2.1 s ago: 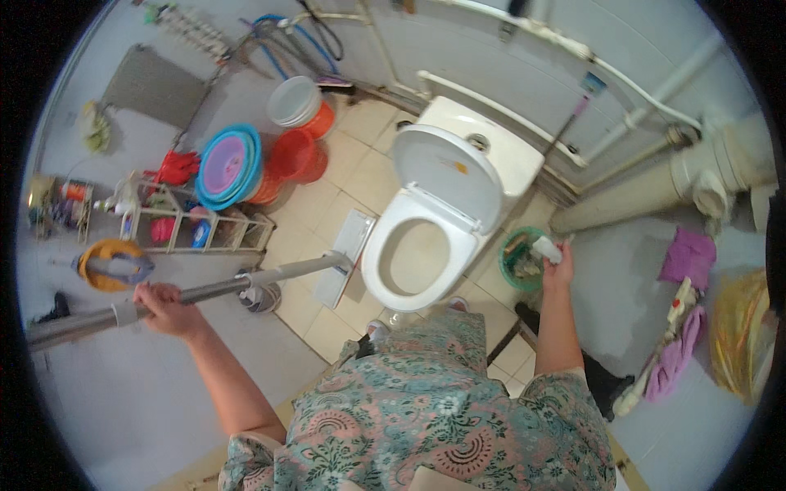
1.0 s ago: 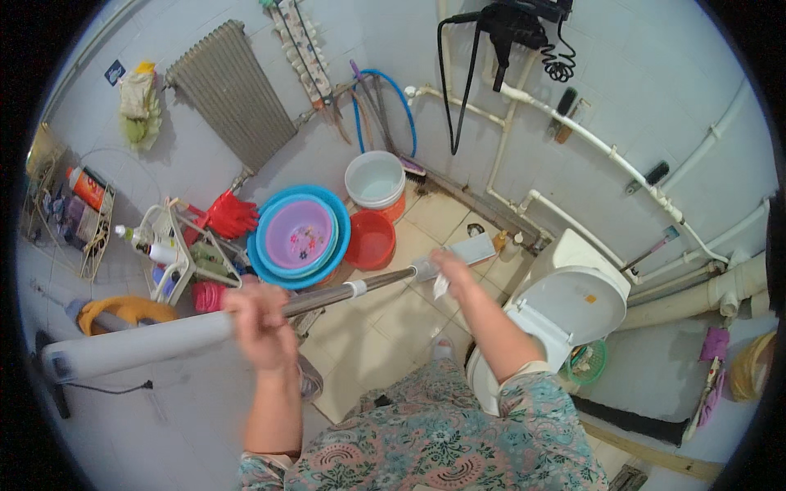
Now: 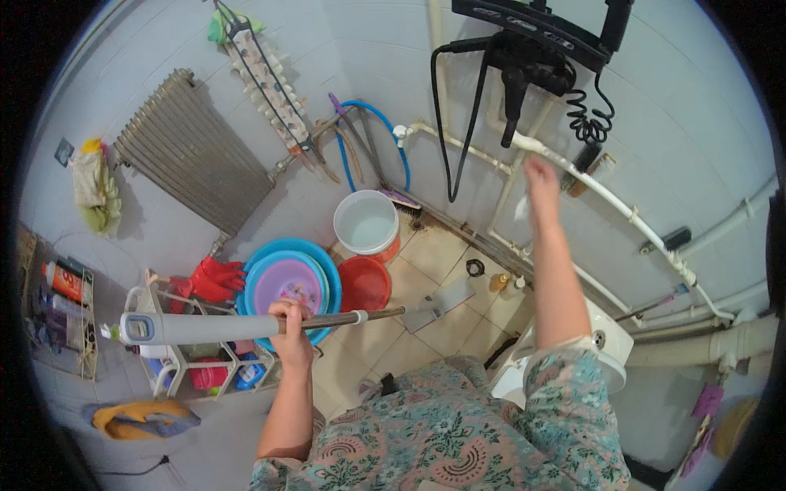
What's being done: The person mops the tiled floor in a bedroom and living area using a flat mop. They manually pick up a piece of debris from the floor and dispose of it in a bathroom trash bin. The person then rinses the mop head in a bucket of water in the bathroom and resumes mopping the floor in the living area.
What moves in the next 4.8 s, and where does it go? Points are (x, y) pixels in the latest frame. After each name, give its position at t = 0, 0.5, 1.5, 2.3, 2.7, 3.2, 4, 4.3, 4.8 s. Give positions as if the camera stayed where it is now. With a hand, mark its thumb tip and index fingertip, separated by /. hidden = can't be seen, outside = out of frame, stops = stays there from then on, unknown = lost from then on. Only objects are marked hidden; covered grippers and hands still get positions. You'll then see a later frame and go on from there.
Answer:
flat mop with metal pole: (360, 317) (362, 340) (347, 366) (371, 336) (346, 349) (273, 370) (313, 334) (337, 337) (345, 325)
crumpled white tissue: (522, 209) hidden hidden hidden hidden (320, 365) (336, 336) (352, 343) (359, 328)
left hand: (289, 306)/(287, 312) (222, 428)/(221, 402) outside/(136, 490) (264, 425)/(261, 419) (235, 426)/(234, 421) (147, 423)/(151, 414) (220, 397)/(209, 390) (254, 400)/(242, 392) (260, 373)/(249, 370)
right hand: (525, 173)/(526, 169) (388, 307)/(381, 317) (426, 299)/(414, 304) (400, 307)/(393, 312) (382, 321)/(375, 326) (332, 336)/(324, 340) (354, 306)/(350, 308) (370, 312)/(363, 315) (378, 298)/(374, 301)

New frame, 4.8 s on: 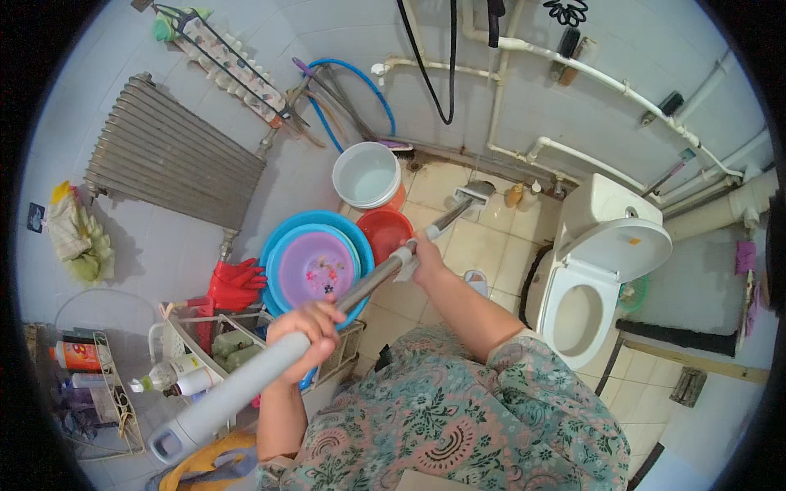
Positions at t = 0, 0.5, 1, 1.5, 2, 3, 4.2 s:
flat mop with metal pole: (399, 259) (434, 185) (463, 99) (432, 76) (423, 97) (455, 107) (453, 110)
crumpled white tissue: (405, 270) (428, 211) (461, 125) (446, 83) (368, 68) hidden (397, 41)
left hand: (333, 341)/(318, 344) (403, 207)/(388, 212) (466, 80)/(452, 82) (456, 81)/(455, 77) (389, 70)/(394, 47) outside (374, 4)/(365, 32)
right hand: (414, 230)/(410, 236) (437, 170)/(425, 176) (485, 103)/(472, 103) (479, 67)/(470, 64) (441, 109)/(435, 110) (451, 145)/(450, 147) (443, 134)/(441, 138)

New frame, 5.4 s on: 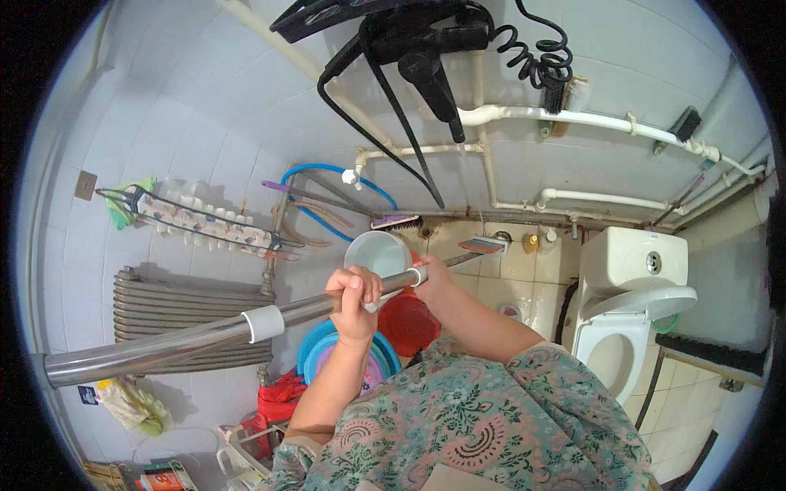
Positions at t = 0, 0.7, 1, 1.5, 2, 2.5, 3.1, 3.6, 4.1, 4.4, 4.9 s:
flat mop with metal pole: (409, 277) (405, 288) (411, 276) (420, 256) (406, 219) (380, 212) (412, 246) (424, 234) (414, 234) (393, 233) (415, 254)
crumpled white tissue: (370, 306) (385, 316) hidden hidden hidden (289, 251) (328, 267) (362, 281) (351, 269) (343, 262) hidden
left hand: (359, 278)/(360, 290) (376, 300)/(377, 305) (401, 268)/(401, 279) (331, 220)/(331, 253) (395, 218)/(399, 239) (235, 164)/(246, 203) (362, 219)/(360, 246) (347, 244)/(346, 256) (403, 216)/(401, 231) (308, 215)/(316, 232) (116, 353)/(141, 351)
right hand: (422, 256)/(421, 258) (416, 261)/(416, 263) (419, 252)/(418, 257) (454, 244)/(449, 244) (442, 227)/(432, 227) (462, 238)/(473, 210) (413, 250)/(425, 241) (425, 234)/(433, 226) (408, 238)/(407, 225) (394, 241)/(396, 228) (431, 243)/(437, 237)

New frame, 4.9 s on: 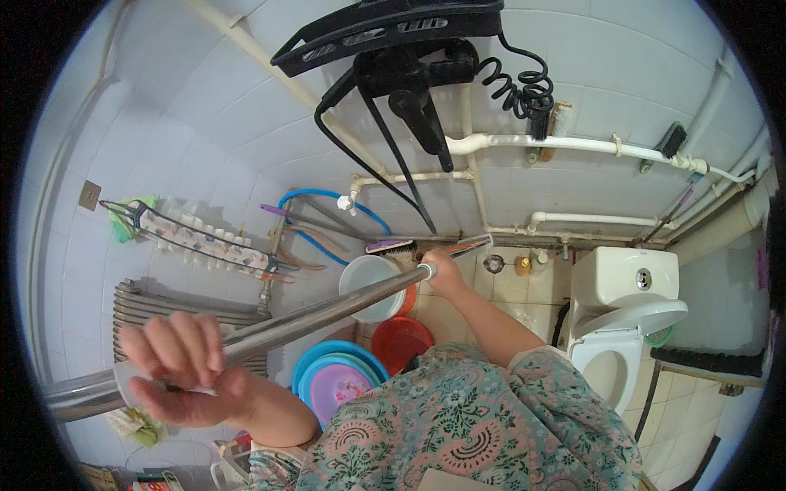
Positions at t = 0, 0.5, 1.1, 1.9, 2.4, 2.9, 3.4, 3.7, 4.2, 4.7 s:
flat mop with metal pole: (399, 282) (378, 297) (386, 304) (409, 295) (407, 297) (398, 290) (391, 291) (391, 307) (409, 296) (404, 294)
left hand: (125, 366)/(148, 366) (369, 297)/(355, 299) (382, 298)/(369, 300) (377, 305)/(361, 304) (178, 459)/(174, 447) (321, 333)/(300, 328) (384, 284)/(369, 286) (388, 302)/(374, 303) (165, 419)/(168, 412) (227, 450)/(214, 439)
right hand: (419, 270)/(424, 264) (374, 303)/(373, 287) (377, 306)/(375, 291) (414, 297)/(415, 286) (430, 281)/(432, 275) (407, 286)/(408, 276) (386, 294)/(384, 282) (395, 310)/(394, 297) (435, 286)/(433, 277) (443, 266)/(442, 258)

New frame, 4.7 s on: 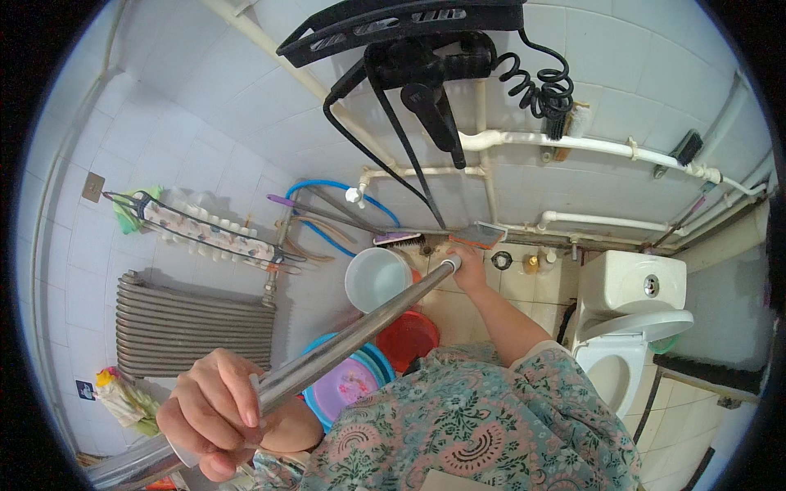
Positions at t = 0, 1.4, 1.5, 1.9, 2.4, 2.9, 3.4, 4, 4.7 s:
flat mop with metal pole: (411, 295) (420, 270) (415, 270) (401, 269) (396, 258) (400, 285) (390, 315) (383, 290) (356, 313)
left hand: (227, 462)/(214, 448) (213, 340)/(206, 336) (302, 303)/(283, 301) (396, 267)/(374, 261) (377, 243)/(367, 242) (389, 294)/(381, 299) (376, 331)/(367, 338) (375, 288)/(368, 297) (288, 321)/(292, 333)
right hand: (452, 263)/(451, 255) (433, 270)/(437, 258) (425, 270)/(426, 259) (407, 282)/(409, 262) (400, 274)/(398, 250) (413, 286)/(406, 273) (419, 307)/(402, 288) (463, 165)/(441, 124) (454, 324)/(450, 281)

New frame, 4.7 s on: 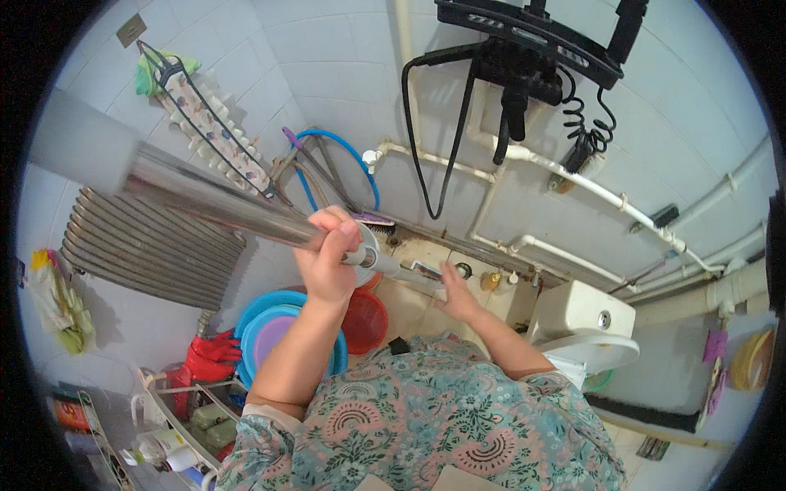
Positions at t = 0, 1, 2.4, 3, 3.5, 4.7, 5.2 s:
flat mop with metal pole: (370, 258) (431, 439) outside outside hidden hidden hidden
left hand: (348, 226)/(341, 242) outside unknown
right hand: (436, 303)/(444, 262) (441, 431)/(450, 419) outside outside outside outside unknown

